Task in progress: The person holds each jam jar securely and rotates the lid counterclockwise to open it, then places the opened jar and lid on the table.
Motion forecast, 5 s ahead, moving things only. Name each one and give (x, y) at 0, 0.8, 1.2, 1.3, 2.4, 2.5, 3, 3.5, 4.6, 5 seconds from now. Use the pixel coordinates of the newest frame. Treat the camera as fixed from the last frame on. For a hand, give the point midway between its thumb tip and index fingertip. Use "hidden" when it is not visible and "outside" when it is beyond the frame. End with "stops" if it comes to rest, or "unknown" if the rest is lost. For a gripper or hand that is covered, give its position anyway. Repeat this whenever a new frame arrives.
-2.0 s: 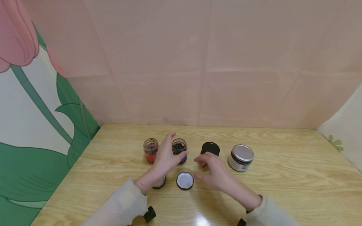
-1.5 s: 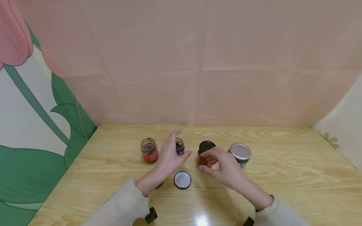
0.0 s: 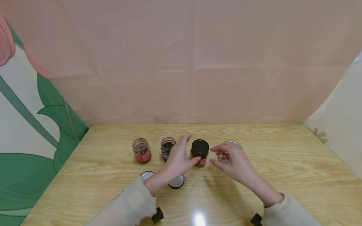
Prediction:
left hand: (203, 145) (205, 153) (205, 157) (205, 157) (207, 157) (207, 157) (206, 155) (205, 156) (206, 159) (207, 159)
right hand: (218, 156) (218, 157) (218, 158) (218, 157) (218, 157) (218, 157) (220, 153) (218, 149) (213, 151) (213, 151)

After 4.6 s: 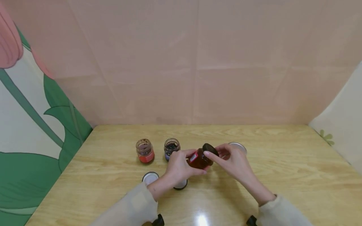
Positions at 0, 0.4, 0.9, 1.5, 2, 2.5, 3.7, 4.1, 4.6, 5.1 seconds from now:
black jar lid with white inside: (210, 150) (211, 150) (211, 150) (210, 147) (209, 147) (210, 148) (211, 146) (216, 144) (218, 149) (217, 158)
right hand: (217, 153) (217, 152) (216, 150) (217, 147) (214, 147) (215, 145) (216, 146) (220, 144) (224, 149) (223, 158)

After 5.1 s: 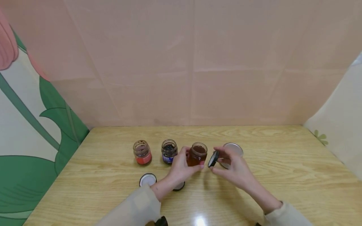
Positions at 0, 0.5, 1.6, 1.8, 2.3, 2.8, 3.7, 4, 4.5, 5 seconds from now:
black jar lid with white inside: (214, 159) (212, 168) (204, 177) (202, 178) (201, 178) (206, 180) stops
left hand: (205, 158) (206, 157) (205, 154) (205, 154) (204, 154) (205, 144) (220, 141) (224, 142) (232, 146) (236, 151)
right hand: (219, 159) (218, 169) (212, 181) (212, 182) (210, 182) (212, 179) (238, 158) (244, 156) (250, 156) (249, 154)

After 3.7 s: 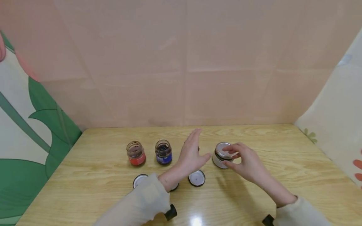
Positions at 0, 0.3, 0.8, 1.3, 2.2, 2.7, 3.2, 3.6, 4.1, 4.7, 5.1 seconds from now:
left hand: (213, 140) (217, 142) (225, 145) (229, 150) (232, 158) stops
right hand: (231, 156) (236, 155) (242, 155) (241, 153) (241, 151) (242, 149) (242, 148) (239, 150) (238, 153) stops

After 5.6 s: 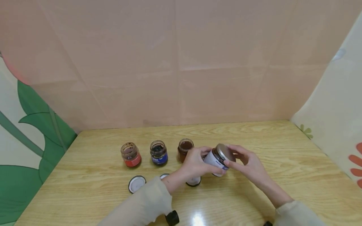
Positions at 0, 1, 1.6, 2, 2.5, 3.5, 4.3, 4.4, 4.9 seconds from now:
silver metal jar lid: (226, 153) (227, 152) (226, 152) (228, 149) (233, 147) (241, 158) (235, 171) (234, 172) (231, 174)
left hand: (228, 161) (228, 160) (228, 160) (228, 159) (227, 157) (226, 153) stops
right hand: (232, 153) (231, 153) (231, 151) (233, 148) (239, 146) (246, 157) (239, 171) (238, 172) (235, 175)

